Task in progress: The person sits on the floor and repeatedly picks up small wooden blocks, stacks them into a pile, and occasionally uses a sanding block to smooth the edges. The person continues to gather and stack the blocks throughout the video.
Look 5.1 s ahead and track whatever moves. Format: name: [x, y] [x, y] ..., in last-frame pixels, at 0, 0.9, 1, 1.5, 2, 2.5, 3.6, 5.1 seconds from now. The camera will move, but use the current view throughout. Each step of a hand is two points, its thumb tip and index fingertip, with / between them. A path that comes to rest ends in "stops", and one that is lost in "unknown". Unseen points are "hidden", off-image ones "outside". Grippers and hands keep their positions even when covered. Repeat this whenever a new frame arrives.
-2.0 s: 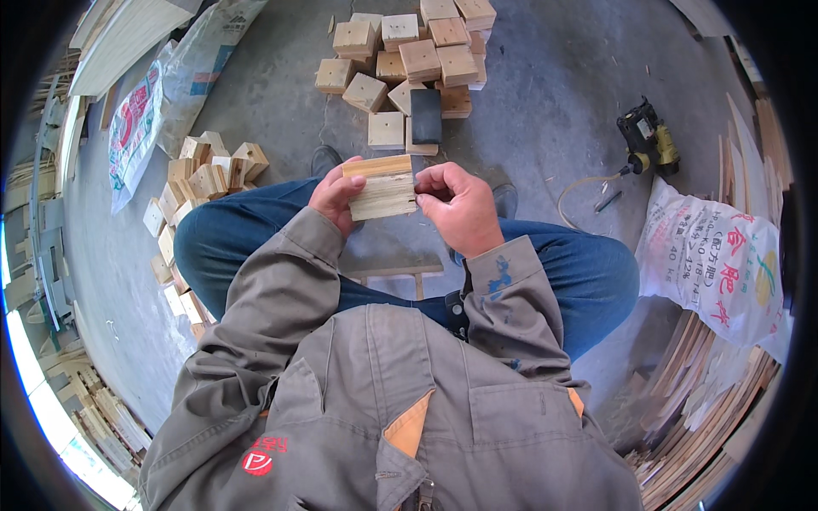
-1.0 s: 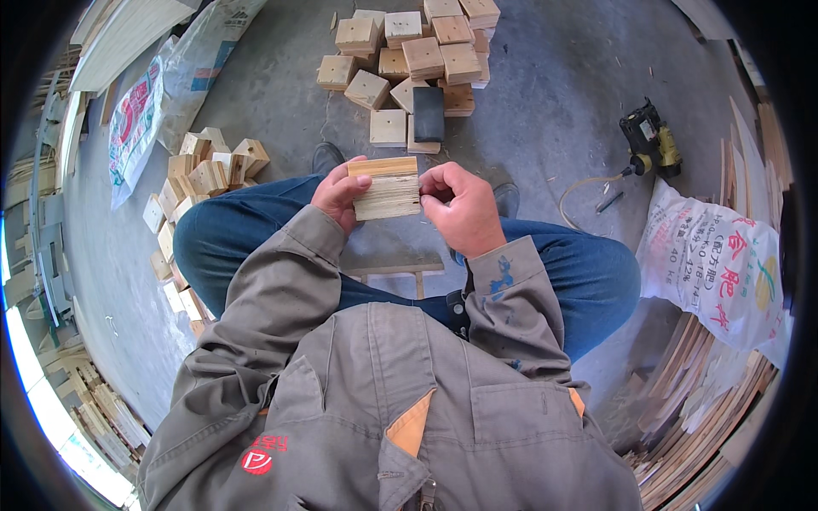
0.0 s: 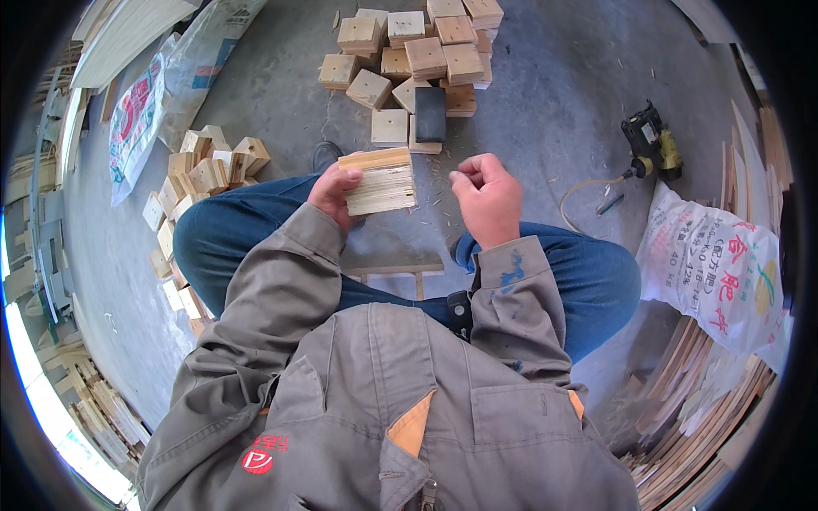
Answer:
layered wooden block with orange-tan face: [378, 181] [383, 187] [382, 186] [370, 170] [118, 212] [249, 361] [240, 323] hidden
left hand: [356, 176]/[372, 156] [362, 178]/[370, 159] [360, 178]/[371, 158] [344, 165]/[361, 149] [84, 254]/[101, 199] [236, 373]/[235, 368] [260, 325]/[231, 338] [174, 192]/[159, 171]
right hand: [455, 180]/[462, 167] [463, 177]/[465, 165] [463, 176]/[464, 166] [449, 193]/[447, 169] [437, 198]/[435, 172] [437, 206]/[438, 186] [445, 215]/[447, 197] [423, 215]/[426, 192]

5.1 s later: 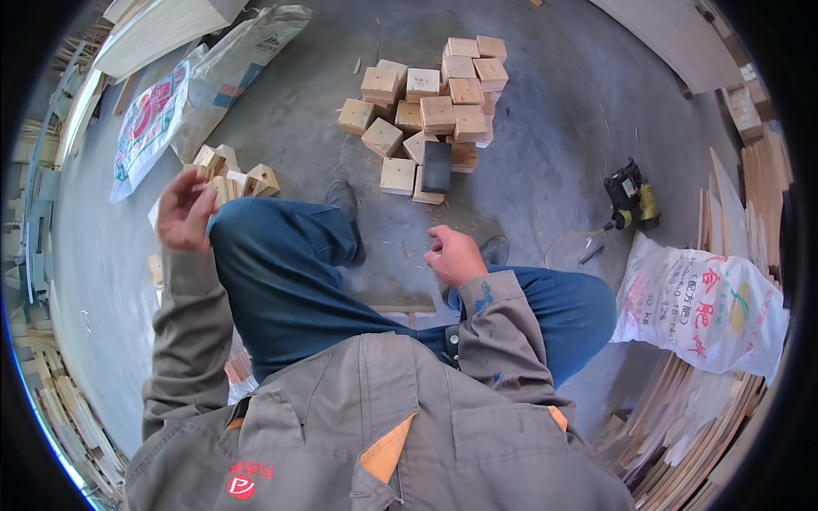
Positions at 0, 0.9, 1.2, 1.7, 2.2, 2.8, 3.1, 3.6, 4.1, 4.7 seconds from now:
pale wooden block with dark knot: [397, 176] [403, 180] [400, 198] [392, 205] [412, 215] [407, 264] [406, 261] [406, 258] [402, 246] [397, 234]
left hand: [207, 194]/[195, 170] [390, 185]/[398, 160] [388, 206]/[394, 193] [382, 216]/[387, 192] [396, 230]/[405, 196] [390, 281]/[403, 240] [389, 279]/[403, 239] [391, 275]/[406, 238] [392, 265]/[395, 225] [391, 256]/[382, 213]
right hand: [428, 255]/[431, 236] [420, 243]/[426, 219] [420, 240]/[426, 217] [422, 244]/[427, 221] [445, 223]/[460, 210] [441, 242]/[445, 227] [427, 247]/[434, 229] [435, 241]/[440, 231] [446, 231]/[449, 220] [453, 242]/[451, 226]

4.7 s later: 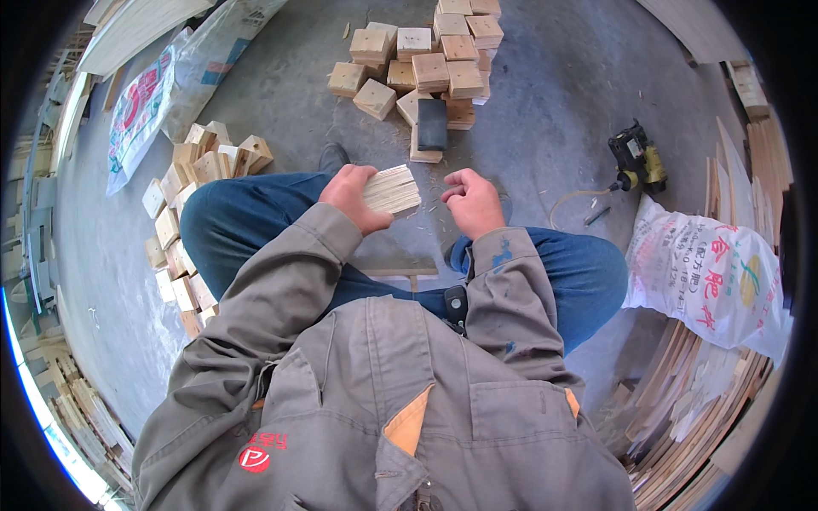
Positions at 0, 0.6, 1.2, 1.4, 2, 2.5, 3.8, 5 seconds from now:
pale wooden block with dark knot: [390, 192] [406, 194] [401, 202] [402, 205] [403, 204] [401, 205] [405, 214] [351, 145]
left hand: [385, 215]/[374, 171] [382, 177]/[369, 161] [391, 201]/[382, 176] [392, 204]/[387, 178] [389, 202]/[389, 178] [391, 202]/[387, 178] [396, 214]/[384, 182] [320, 149]/[332, 144]
right hand: [451, 198]/[448, 181] [409, 201]/[422, 177] [434, 184]/[444, 158] [438, 188]/[438, 172] [455, 179]/[459, 175] [438, 189]/[440, 174] [443, 197]/[444, 186] [439, 187]/[446, 175]

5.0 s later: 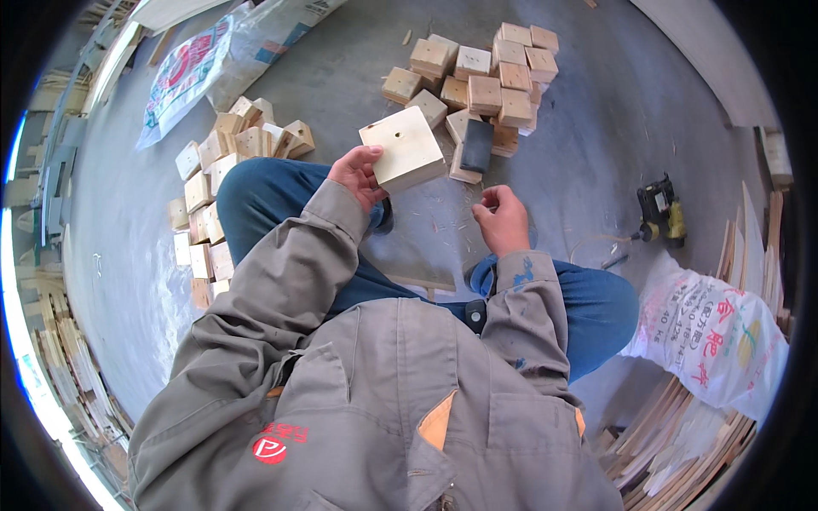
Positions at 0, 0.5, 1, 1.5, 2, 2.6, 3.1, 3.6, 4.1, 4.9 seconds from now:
pale wooden block with dark knot: [403, 151] [182, 123] [274, 335] [301, 337] [295, 343] [245, 344] [245, 322] [241, 325] [240, 329] hidden
left hand: [374, 149]/[383, 147] [141, 160]/[170, 123] [257, 351]/[262, 345] [289, 348]/[294, 345] [283, 359]/[289, 353] [236, 361]/[239, 353] [229, 333]/[235, 333] [225, 332]/[230, 332] [217, 344]/[221, 346] [226, 137]/[222, 113]
right hand: [477, 207]/[485, 197] [475, 211]/[482, 199] [471, 224]/[476, 214] [490, 236]/[494, 231] [488, 236]/[488, 229] [484, 237]/[484, 230] [481, 234]/[486, 234] [472, 234]/[476, 234] [469, 238]/[474, 231] [460, 229]/[471, 219]

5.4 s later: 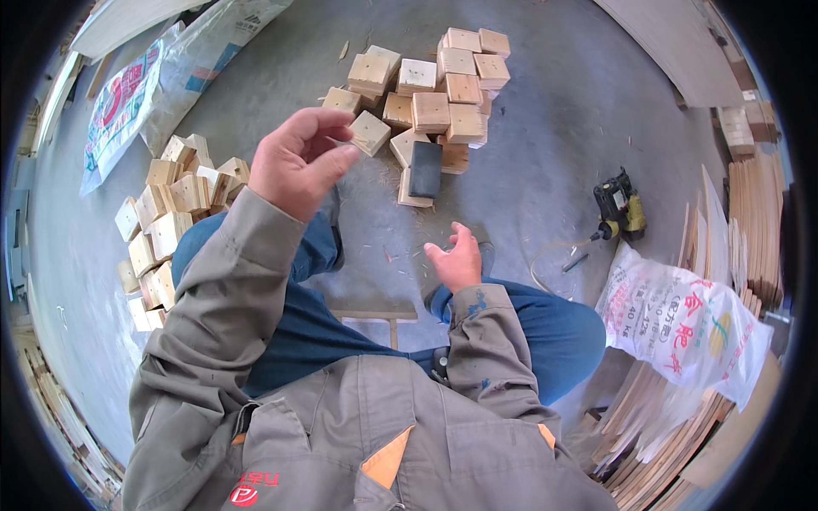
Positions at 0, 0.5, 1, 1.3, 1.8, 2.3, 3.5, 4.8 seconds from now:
dark gray sanding block: [426, 170] [426, 170] [426, 166] [445, 174] [608, 168] [627, 205] [616, 211] [603, 238]
pale wooden block with rough grain: [369, 133] [369, 133] [369, 133] [369, 133] [369, 133] [369, 133] [366, 135] [432, 214]
left hand: [349, 153]/[350, 120] [382, 234]/[391, 192] [391, 258]/[403, 219] [395, 250]/[406, 214] [377, 245]/[383, 213] [332, 197]/[333, 168] [362, 163]/[336, 129] [396, 204]/[415, 209]
right hand: [429, 247]/[456, 226] [420, 199]/[459, 175] [414, 190]/[448, 164] [438, 189]/[469, 168] [600, 204]/[613, 147] [639, 238]/[616, 182] [635, 235]/[605, 198] [583, 233]/[590, 219]

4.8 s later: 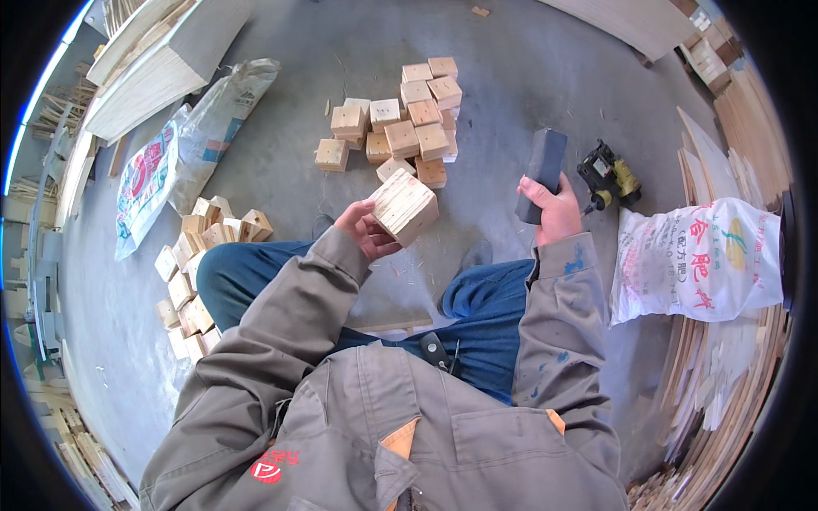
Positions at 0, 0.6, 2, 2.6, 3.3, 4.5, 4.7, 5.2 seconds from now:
dark gray sanding block: [542, 175] [444, 215] [441, 203] [440, 206] [429, 207] [459, 205] [436, 214] [432, 217]
pale wooden block with rough grain: [404, 207] [395, 220] [399, 225] [399, 227] [387, 216] [397, 226] [389, 222] [384, 220]
left hand: [370, 202]/[395, 210] [360, 235]/[380, 219] [384, 215]/[405, 211] [378, 214]/[400, 213] [368, 208]/[393, 206] [375, 216]/[395, 207] [365, 208]/[386, 201] [365, 206]/[381, 211]
right hand: [527, 180]/[534, 169] [427, 216]/[432, 198] [432, 218]/[459, 190] [430, 219]/[457, 192] [420, 236]/[448, 197] [461, 214]/[469, 195] [438, 221]/[443, 201] [432, 224]/[442, 206]

